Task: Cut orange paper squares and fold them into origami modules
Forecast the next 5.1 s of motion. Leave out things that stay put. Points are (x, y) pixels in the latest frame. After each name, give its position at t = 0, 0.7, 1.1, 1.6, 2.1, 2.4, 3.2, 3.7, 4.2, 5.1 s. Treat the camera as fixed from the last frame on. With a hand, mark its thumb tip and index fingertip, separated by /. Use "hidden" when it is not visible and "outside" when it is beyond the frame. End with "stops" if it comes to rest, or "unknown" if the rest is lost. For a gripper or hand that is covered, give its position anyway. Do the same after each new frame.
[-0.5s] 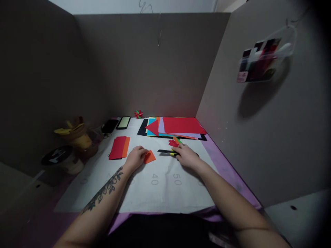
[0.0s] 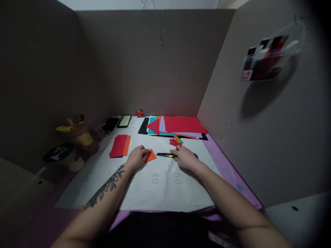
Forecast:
yellow and black utility knife: (176, 156) (176, 156) (173, 156) (175, 156) (171, 156) (166, 156) (168, 158) (169, 160) (170, 161) (164, 162)
right hand: (176, 158)/(170, 152) (175, 158)/(169, 152) (173, 158)/(167, 154) (176, 157)/(169, 152) (171, 157)/(165, 154) (166, 157)/(161, 153) (167, 160)/(162, 156) (167, 161)/(162, 158) (169, 162)/(163, 157) (163, 163)/(158, 158)

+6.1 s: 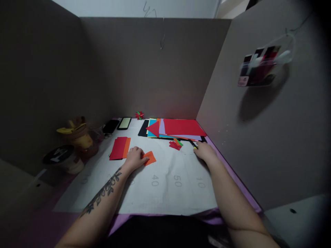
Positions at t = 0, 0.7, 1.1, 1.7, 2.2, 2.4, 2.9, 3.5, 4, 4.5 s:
yellow and black utility knife: (198, 148) (204, 155) stops
orange paper square: (149, 158) (155, 156) (155, 156) (153, 159) (154, 159) (154, 159) (162, 156) (157, 161) (156, 157) (158, 157)
orange paper square: hidden hidden hidden hidden hidden hidden (147, 149) (134, 146) stops
left hand: (148, 158)/(144, 156) (151, 154)/(147, 149) (153, 159)/(152, 151) (151, 157)/(151, 150) (151, 158)/(152, 151) (151, 158)/(152, 151) (142, 151)/(142, 145) (155, 157)/(155, 150) (158, 157)/(157, 153) (157, 159)/(155, 160)
right hand: (195, 149)/(196, 146) (160, 159)/(159, 152) (162, 158)/(161, 154) (160, 157)/(159, 154) (160, 159)/(158, 156) (160, 159)/(158, 154) (167, 155)/(166, 151) (165, 160)/(158, 161) (161, 155)/(162, 156) (161, 156)/(163, 156)

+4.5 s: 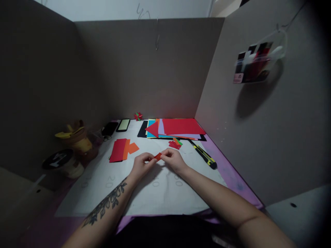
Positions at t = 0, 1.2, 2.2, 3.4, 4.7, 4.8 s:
right hand: (161, 156)/(162, 157) (161, 156)/(164, 157) (162, 156)/(163, 156) (162, 156)/(164, 156) (165, 153)/(169, 152) (165, 153)/(169, 152)

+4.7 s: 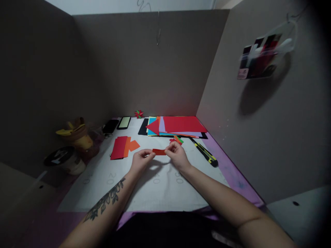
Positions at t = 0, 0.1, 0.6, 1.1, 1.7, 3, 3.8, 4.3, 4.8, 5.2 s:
orange paper square: (159, 152) (159, 152) (159, 153) (158, 153) (158, 154) (152, 156) (153, 153) (157, 153) (154, 153) (153, 157)
left hand: (155, 154)/(154, 154) (155, 153)/(153, 155) (154, 154)/(151, 157) (154, 154)/(151, 158) (154, 154)/(150, 158) (149, 156)/(148, 154) (149, 154)/(149, 154) (152, 156)/(152, 156) (149, 154)/(149, 154) (149, 158)/(149, 157)
right hand: (165, 150)/(170, 149) (165, 151)/(170, 150) (165, 151)/(170, 150) (165, 151)/(169, 150) (165, 152)/(169, 151) (159, 151)/(161, 150) (160, 151)/(162, 151) (155, 156)/(155, 149) (161, 150)/(162, 145) (158, 154)/(158, 155)

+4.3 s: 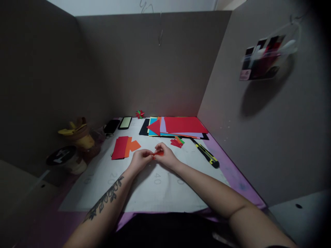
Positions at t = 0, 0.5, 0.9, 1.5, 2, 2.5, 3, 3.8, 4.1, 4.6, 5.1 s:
right hand: (156, 156)/(156, 149) (162, 150)/(163, 146) (159, 154)/(159, 156) (159, 155)/(158, 153) (158, 161)/(153, 162) (160, 161)/(157, 163) (165, 159)/(160, 160) (161, 162)/(158, 163) (165, 161)/(161, 163) (158, 162)/(156, 161) (167, 156)/(162, 156)

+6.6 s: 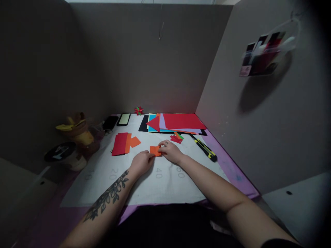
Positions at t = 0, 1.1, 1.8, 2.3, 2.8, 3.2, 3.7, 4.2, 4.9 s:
left hand: (153, 158)/(156, 157) (156, 160)/(158, 161) (156, 160)/(157, 161) (156, 160)/(156, 161) (156, 160)/(156, 162) (156, 160)/(156, 162) (148, 152)/(153, 150) (152, 156)/(153, 157) (151, 152)/(151, 154)
right hand: (161, 152)/(158, 153) (160, 148)/(160, 151) (160, 148)/(159, 151) (160, 148)/(159, 150) (161, 149)/(162, 145) (163, 148)/(162, 145) (161, 157)/(157, 158) stops

